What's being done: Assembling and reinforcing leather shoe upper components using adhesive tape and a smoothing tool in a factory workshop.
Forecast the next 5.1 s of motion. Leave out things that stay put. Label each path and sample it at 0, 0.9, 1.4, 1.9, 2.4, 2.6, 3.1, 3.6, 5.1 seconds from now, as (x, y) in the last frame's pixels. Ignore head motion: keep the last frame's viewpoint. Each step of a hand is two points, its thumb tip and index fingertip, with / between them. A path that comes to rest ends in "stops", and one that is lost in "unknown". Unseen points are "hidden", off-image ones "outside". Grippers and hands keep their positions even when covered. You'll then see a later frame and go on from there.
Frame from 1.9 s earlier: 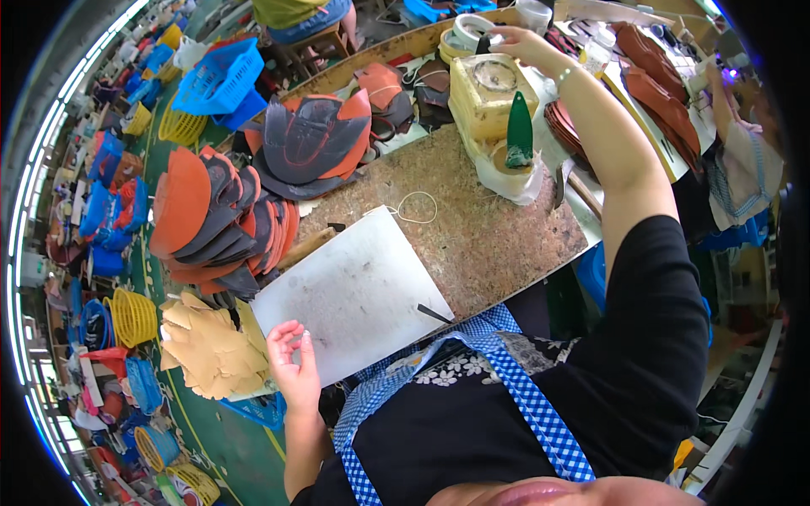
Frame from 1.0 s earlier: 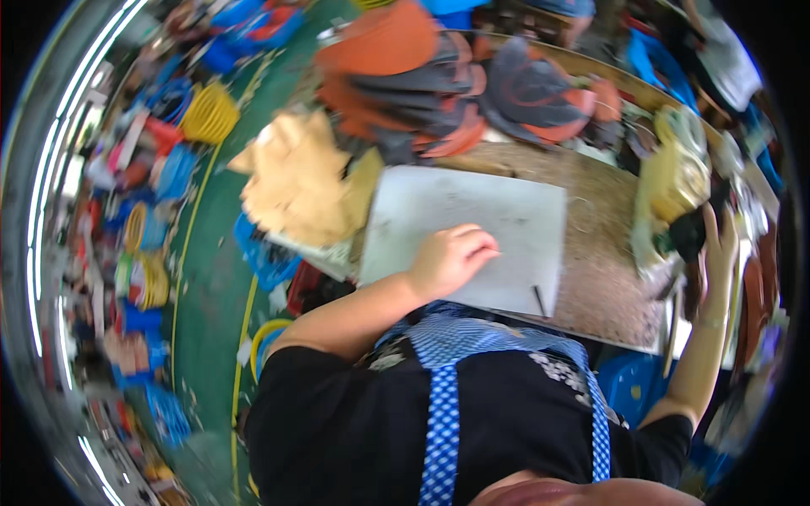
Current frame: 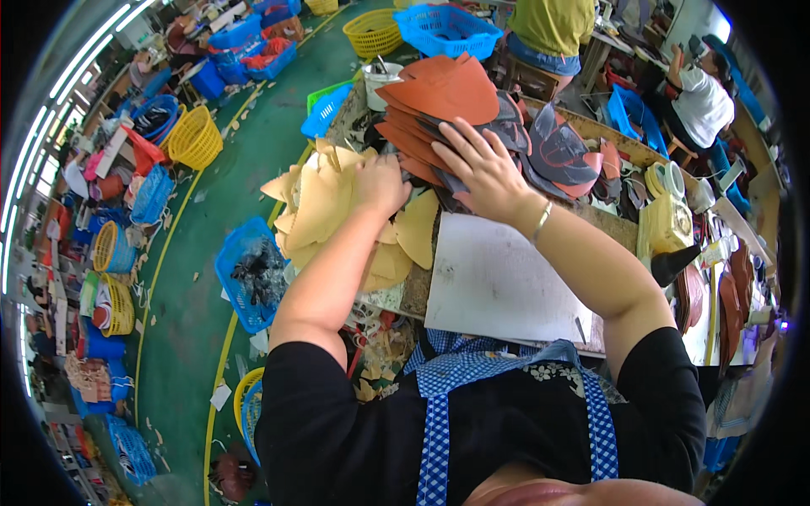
bundle of dark grey lining pieces: hidden (391, 136) (490, 245) (549, 302) (543, 210) (524, 244) (577, 289) (533, 274) (544, 293)
white elastic band: hidden (399, 126) (472, 243) (527, 297) (513, 338) (589, 323) (600, 305) (609, 289) (609, 289)
left hand: (404, 180)/(389, 161) (370, 158)/(370, 133) (474, 266)/(459, 224) (496, 310)/(502, 273) (491, 204)/(482, 179) (481, 226)/(478, 197) (522, 272)/(547, 223) (487, 278)/(475, 238) (555, 145)/(558, 159)
right hand: (465, 189)/(446, 147) (469, 148)/(469, 124) (501, 262)/(506, 251) (544, 323)/(544, 325) (538, 354)/(534, 351) (593, 334)/(592, 330) (612, 282)/(589, 218) (531, 262)/(541, 231) (538, 158)/(540, 150)

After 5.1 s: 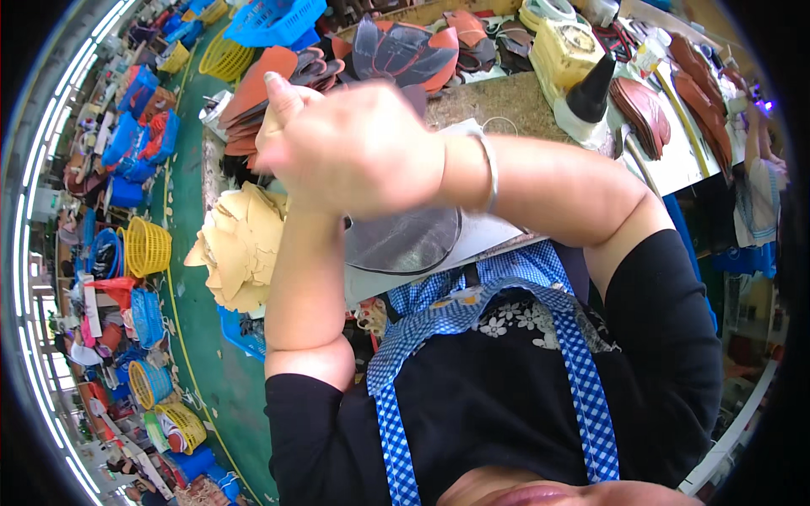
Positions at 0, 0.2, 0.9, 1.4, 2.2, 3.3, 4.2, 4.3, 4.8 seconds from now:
bundle of dark grey lining pieces: (402, 231) (402, 231) (402, 231) (383, 206) (420, 216) (420, 216) (420, 216) (420, 216) (413, 213)
left hand: (301, 91)/(335, 91) (321, 62)/(359, 80) (418, 270)/(411, 236) (412, 262)/(399, 235) (310, 136)/(351, 130) (311, 191)/(328, 185) (382, 160)/(375, 139) (436, 253)/(415, 206) (393, 215)/(389, 207)
right hand: (300, 113)/(297, 105) (318, 75)/(336, 71) (484, 107)/(501, 93) (440, 226)/(426, 213) (308, 130)/(344, 128) (305, 203)/(331, 193) outside outside (425, 162)/(432, 155)

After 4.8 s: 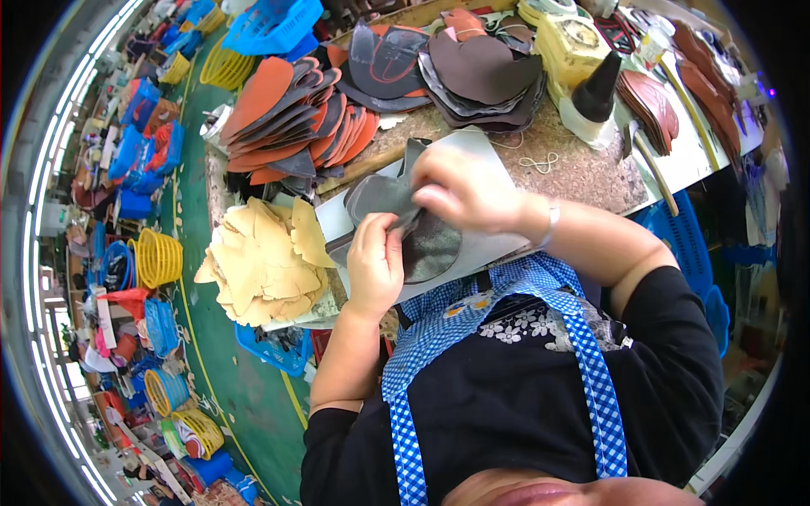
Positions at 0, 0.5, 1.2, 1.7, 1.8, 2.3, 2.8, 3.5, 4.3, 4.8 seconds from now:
bundle of dark grey lining pieces: (415, 230) (421, 184) (421, 184) (409, 241) (415, 187) (482, 83) stops
dark brown lining piece: hidden hidden hidden hidden hidden (413, 242) (413, 242) (438, 242) (448, 175) (474, 84)
left hand: (396, 229)/(392, 222) (300, 201)/(339, 199) (418, 281)/(421, 251) (336, 209)/(353, 193) (317, 195)/(331, 190) (287, 151)/(307, 114) (421, 231)/(397, 191) (381, 181)/(390, 193) (404, 124)/(413, 140) (302, 110)/(284, 106)
right hand: (425, 174)/(432, 166) (316, 206)/(344, 206) (483, 103)/(487, 89) (352, 181)/(370, 178) (325, 229)/(347, 226) (287, 146)/(323, 144) outside (397, 170)/(415, 175) (382, 89)/(411, 94) (486, 138)/(479, 107)

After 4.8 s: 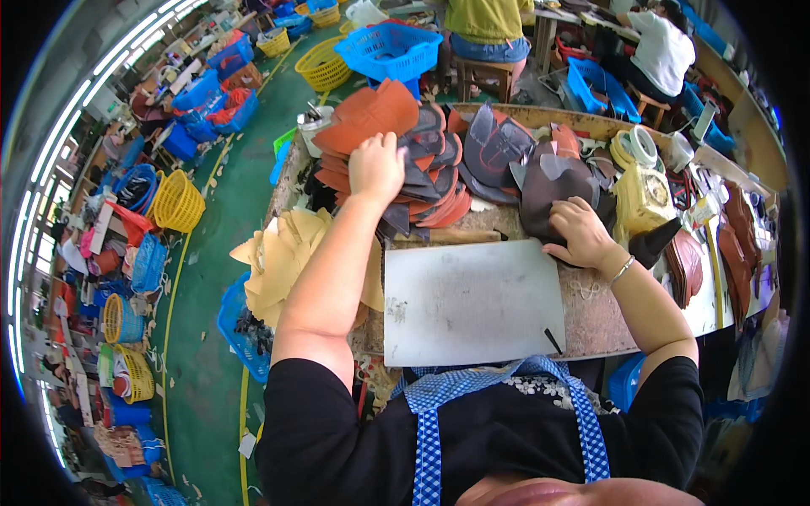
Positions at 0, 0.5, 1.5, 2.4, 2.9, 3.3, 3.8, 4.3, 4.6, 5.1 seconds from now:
orange and black leather shoe upper: (370, 119) (429, 232) (473, 293) (483, 286) stops
orange and black leather shoe upper: hidden (456, 197) (412, 188) stops
white serrated reinforcement piece: hidden hidden (345, 252) (435, 295) (446, 309) (481, 363) (491, 372) (471, 330) (473, 342) (470, 334)
tan backing paper: hidden hidden (345, 252) (435, 294) (446, 309) (522, 370) (509, 320) (509, 298) (494, 303) (510, 297)
left hand: (406, 153)/(391, 142) (426, 250)/(433, 222) (350, 278)/(333, 266) (438, 315)/(442, 309) (459, 335)/(456, 334) (429, 342)/(436, 360) (453, 377)/(455, 373) (440, 327)/(451, 320) (447, 336)/(458, 334) (441, 338)/(460, 326)
right hand: (548, 249)/(553, 220) (460, 288)/(457, 248) (488, 335)/(489, 300) (457, 325)/(445, 312) (475, 340)/(470, 337) (505, 323)/(483, 327) (499, 380)/(503, 347) (514, 322)/(523, 296) (499, 316)/(497, 305) (521, 294)/(514, 292)

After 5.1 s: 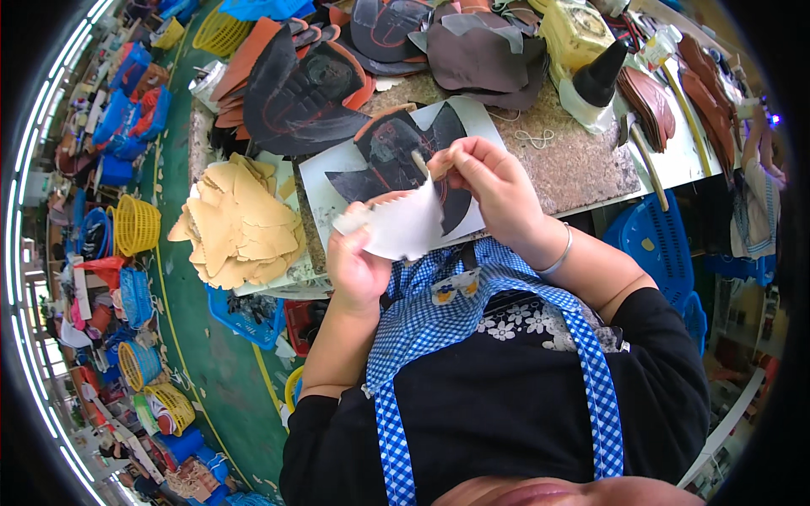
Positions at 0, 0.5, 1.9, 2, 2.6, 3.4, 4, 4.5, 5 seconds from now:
white serrated reinforcement piece: (400, 223) (429, 244) (425, 209) (425, 207) (446, 215) (425, 230) stops
tan backing paper: (433, 166) (522, 260) hidden hidden hidden hidden hidden hidden hidden
dark brown lining piece: (478, 54) (478, 54) (478, 54) (478, 54) (470, 46) (388, 167) (369, 174) (377, 179) (398, 175)
left hand: (370, 237)/(388, 217) (390, 241)/(396, 233) (399, 211)/(367, 193) (398, 215)/(366, 196) (446, 261)/(442, 224) (396, 194)/(385, 181) (393, 181)/(395, 161) (405, 179)/(407, 169) (417, 190)/(412, 188)
right hand: (448, 159)/(440, 160) (534, 237)/(525, 199) (461, 193)/(479, 171) (466, 189)/(482, 165) (485, 49)/(488, 47) (407, 135)/(401, 122) (418, 172)/(402, 150) (426, 172)/(419, 158) (433, 166)/(428, 161)

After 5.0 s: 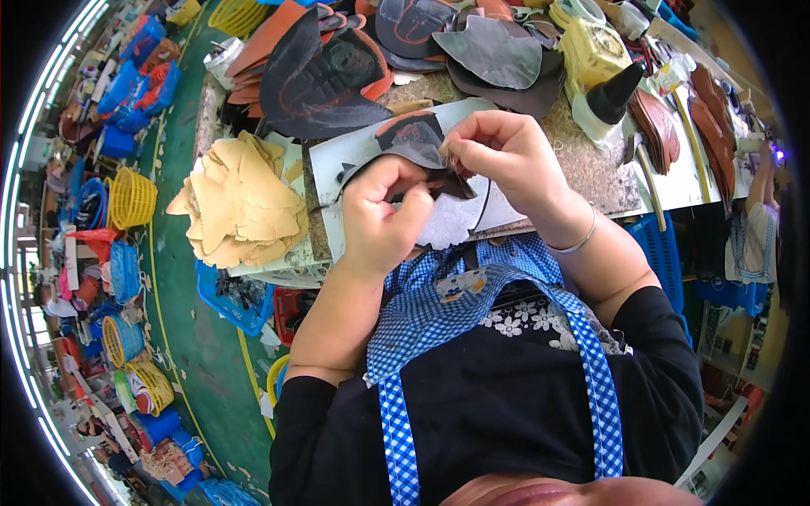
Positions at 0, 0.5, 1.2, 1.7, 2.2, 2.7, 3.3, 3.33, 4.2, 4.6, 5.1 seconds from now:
dark brown lining piece: (418, 164) (432, 151) (416, 139) (391, 127) (346, 142) (319, 130) (390, 175) (392, 171) (356, 150) (484, 161) (428, 188)
clear plastic backing film: hidden (464, 143) (424, 133) (391, 127) (346, 137) (319, 127) (510, 170) (516, 169) (576, 261) hidden hidden
left hand: (432, 182)/(428, 179) (448, 158)/(426, 170) (393, 127)/(390, 134) (312, 110)/(373, 99) (303, 122)/(332, 120) (322, 132)/(324, 131) (293, 138)/(326, 132) (292, 138)/(327, 129) (301, 111)/(335, 108) (527, 293)/(512, 210) (375, 162)/(400, 150)
right hand: (450, 160)/(446, 155) (458, 121)/(456, 117) (448, 120)/(452, 115) (411, 126)/(416, 120) (352, 145)/(358, 137) (346, 168)/(344, 158) (560, 160)/(555, 161) (569, 165)/(564, 165) (612, 256)/(620, 243) (508, 127)/(475, 133) (474, 157)/(439, 148)

